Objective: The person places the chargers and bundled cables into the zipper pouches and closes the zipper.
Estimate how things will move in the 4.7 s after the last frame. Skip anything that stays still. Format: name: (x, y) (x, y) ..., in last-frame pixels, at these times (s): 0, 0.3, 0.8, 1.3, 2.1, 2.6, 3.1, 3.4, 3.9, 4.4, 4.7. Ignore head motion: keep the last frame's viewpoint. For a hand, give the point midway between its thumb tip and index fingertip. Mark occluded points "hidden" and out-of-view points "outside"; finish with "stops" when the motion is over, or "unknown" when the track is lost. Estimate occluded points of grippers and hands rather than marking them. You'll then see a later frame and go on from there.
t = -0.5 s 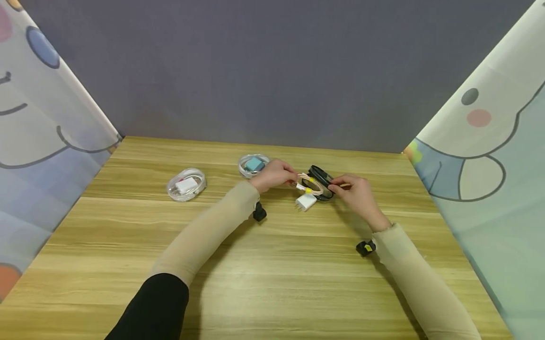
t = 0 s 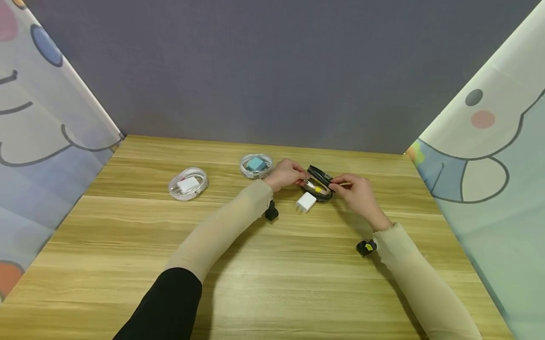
white charger: (307, 202) (307, 202) (307, 202) (307, 202) (307, 202) (307, 202) (309, 207) (308, 208) (311, 191) (309, 180) (311, 181)
left hand: (310, 178) (310, 176) (309, 181) (307, 179) (304, 191) (306, 203) (308, 208) (307, 210) (309, 193) (309, 182) (311, 185)

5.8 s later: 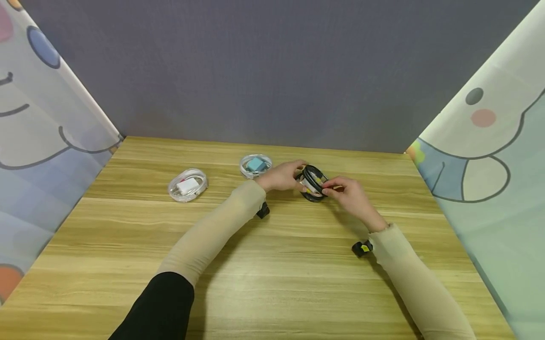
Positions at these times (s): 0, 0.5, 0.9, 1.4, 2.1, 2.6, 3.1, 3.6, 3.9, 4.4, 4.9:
coiled pale cable with yellow ties: (317, 187) (317, 187) (311, 185) (312, 186) (302, 197) (288, 205) (282, 210) hidden hidden hidden hidden
white charger: (308, 184) (308, 184) (311, 189) (310, 190) (301, 201) (288, 210) (282, 215) stops
black zipper pouch with clear lid: (313, 183) (310, 186) (312, 188) (311, 189) (301, 200) (287, 209) (282, 214) stops
left hand: (309, 175) (308, 180) (302, 190) (300, 190) (287, 204) (269, 214) (264, 213) (273, 223) stops
right hand: (324, 190) (321, 193) (323, 194) (331, 189) (318, 203) (309, 205) (300, 207) (297, 206) (297, 207) (298, 206) (300, 211)

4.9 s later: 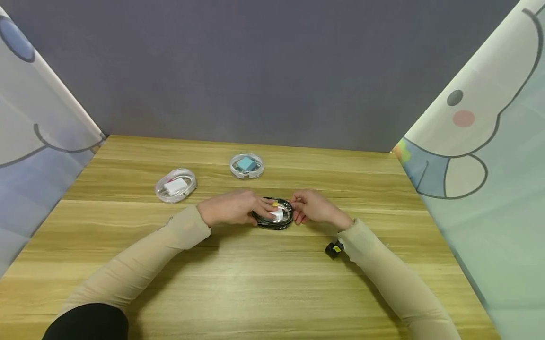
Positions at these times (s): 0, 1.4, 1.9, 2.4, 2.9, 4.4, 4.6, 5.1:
left hand: (264, 225) (266, 225) (269, 221) (272, 223) (274, 223) (270, 207) stops
right hand: (291, 210) (291, 234) (295, 218) (296, 210) (296, 219) (297, 209) (298, 210) (300, 214)

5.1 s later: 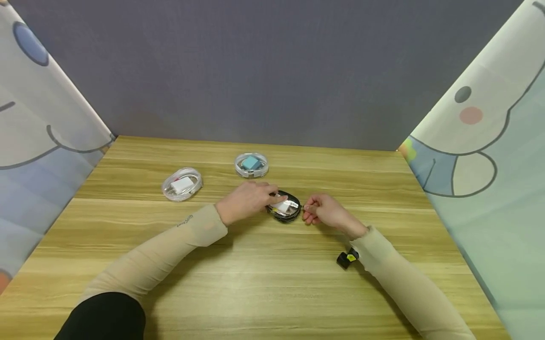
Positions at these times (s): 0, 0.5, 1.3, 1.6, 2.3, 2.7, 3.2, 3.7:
white charger: (284, 205) (286, 203) (287, 200) (287, 201) (286, 201) (287, 202) (288, 202) (290, 191)
black zipper pouch with clear lid: (284, 206) (286, 205) (287, 204) (286, 204) (285, 204) (286, 205) (287, 204) (291, 194)
left hand: (274, 204) (276, 203) (278, 213) (276, 215) (275, 210) (275, 211) (279, 214) (288, 206)

